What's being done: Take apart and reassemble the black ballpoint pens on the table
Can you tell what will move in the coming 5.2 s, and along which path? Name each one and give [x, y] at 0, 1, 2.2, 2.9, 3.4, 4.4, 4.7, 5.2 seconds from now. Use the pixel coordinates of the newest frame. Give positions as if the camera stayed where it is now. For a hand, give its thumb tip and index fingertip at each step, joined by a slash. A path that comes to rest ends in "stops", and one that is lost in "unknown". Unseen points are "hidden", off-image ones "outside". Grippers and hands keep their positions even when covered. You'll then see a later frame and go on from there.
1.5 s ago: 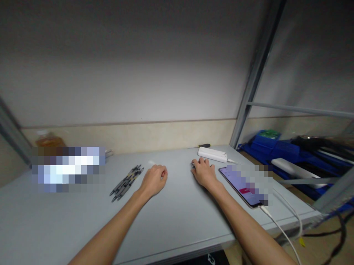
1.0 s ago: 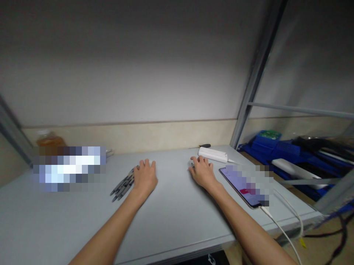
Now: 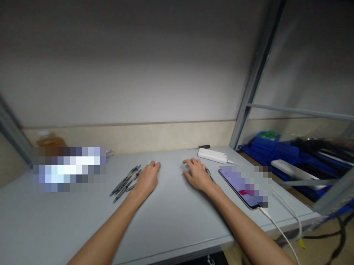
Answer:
black ballpoint pen: [137, 182] [171, 169] [175, 178] [178, 173] [178, 175] [175, 167] [175, 166] [175, 164]
left hand: [152, 173]/[160, 170] [170, 170]/[168, 171] [168, 178]/[168, 180] [175, 174]/[175, 176] [175, 172]/[173, 183] [166, 163]/[161, 174] [164, 162]/[160, 172] [163, 160]/[159, 171]
right hand: [185, 172]/[183, 164] [179, 171]/[179, 176] [177, 173]/[181, 178] [182, 168]/[186, 174] [180, 170]/[184, 174] [178, 170]/[178, 168] [181, 167]/[180, 170] [182, 166]/[182, 164]

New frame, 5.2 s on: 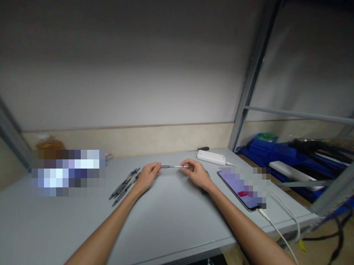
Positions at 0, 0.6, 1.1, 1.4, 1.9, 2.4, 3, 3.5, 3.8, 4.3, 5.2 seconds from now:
black ballpoint pen: [174, 166] [177, 163] [177, 163] [177, 162] [175, 160] [175, 158] [176, 163] [175, 165] [176, 168] [176, 165] [175, 165]
left hand: [162, 163]/[158, 174] [165, 166]/[161, 160] [165, 165]/[162, 163] [165, 166]/[163, 166] [161, 162]/[158, 162] [160, 162]/[156, 162] [164, 164]/[161, 164] stops
right hand: [181, 168]/[181, 167] [185, 164]/[185, 161] [186, 163]/[186, 159] [186, 163]/[186, 159] [187, 162]/[188, 156] [189, 160]/[190, 155] [184, 164]/[185, 161] [182, 165]/[182, 167] [184, 161]/[185, 176] [185, 159]/[186, 173] [183, 163]/[183, 165]

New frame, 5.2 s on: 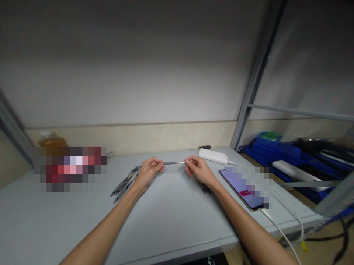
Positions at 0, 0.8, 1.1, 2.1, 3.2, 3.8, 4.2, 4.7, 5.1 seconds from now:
black ballpoint pen: [177, 163] [177, 164] [178, 165] [191, 170] [198, 173] [197, 172] [196, 174] [191, 178] [186, 181]
left hand: [165, 163]/[162, 164] [165, 164]/[161, 166] [165, 165]/[163, 166] [182, 180]/[180, 181] [169, 173]/[168, 178] stops
right hand: [185, 161]/[185, 164] [185, 161]/[193, 172] [187, 161]/[195, 170] [192, 153]/[188, 154] [195, 152]/[194, 151] [193, 154]/[192, 150] [192, 155]/[191, 153] [185, 167]/[186, 154] [185, 172]/[185, 166]

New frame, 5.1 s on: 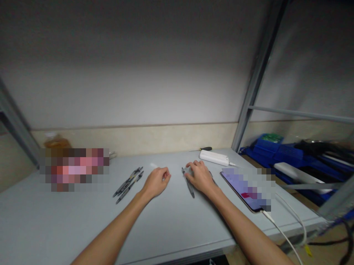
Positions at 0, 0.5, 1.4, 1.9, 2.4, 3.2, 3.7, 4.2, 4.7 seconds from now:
black ballpoint pen: [188, 183] [190, 183] [189, 175] [196, 177] [196, 179] hidden hidden hidden hidden
black ballpoint pen: [129, 188] [129, 188] [129, 188] [129, 188] [129, 188] [134, 187] [163, 181] [173, 168] [174, 165]
left hand: [169, 175]/[168, 179] [169, 175]/[169, 178] [169, 175]/[169, 179] [169, 175]/[169, 179] [151, 171]/[151, 166] [148, 174]/[155, 170] [180, 175]/[178, 172] [177, 171]/[173, 174] [169, 168]/[168, 170]
right hand: [187, 173]/[187, 168] [188, 174]/[188, 175] [192, 174]/[188, 172] [195, 172]/[195, 167] [191, 171]/[191, 165] [188, 172]/[187, 167] [176, 178]/[175, 177] [177, 166]/[175, 166] [180, 165]/[181, 172]

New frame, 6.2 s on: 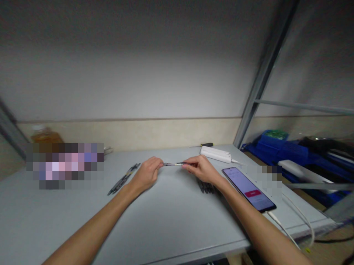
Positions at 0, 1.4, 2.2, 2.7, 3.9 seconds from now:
black ballpoint pen: [174, 164] [174, 166] [174, 162] [175, 159] [173, 155]
left hand: [161, 164]/[163, 170] [161, 165]/[162, 172] [164, 165]/[164, 165] [162, 164]/[163, 159] [153, 156]/[153, 163]
right hand: [182, 166]/[183, 172] [181, 165]/[182, 169] [184, 162]/[183, 163] [185, 159]/[184, 161] [191, 155]/[189, 154]

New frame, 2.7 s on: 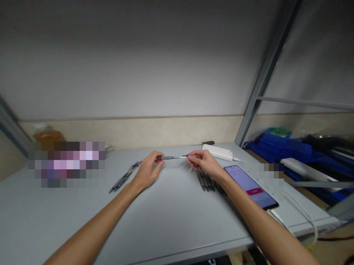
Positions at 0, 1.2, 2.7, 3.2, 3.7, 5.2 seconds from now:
left hand: [163, 162]/[164, 158] [154, 154]/[154, 161] [160, 158]/[159, 167] [161, 161]/[162, 163] [161, 159]/[162, 159] [165, 162]/[164, 162]
right hand: [187, 157]/[186, 159] [193, 153]/[190, 152] [185, 159]/[183, 156] [185, 160]/[186, 166] [185, 161]/[183, 155] [185, 161]/[188, 167]

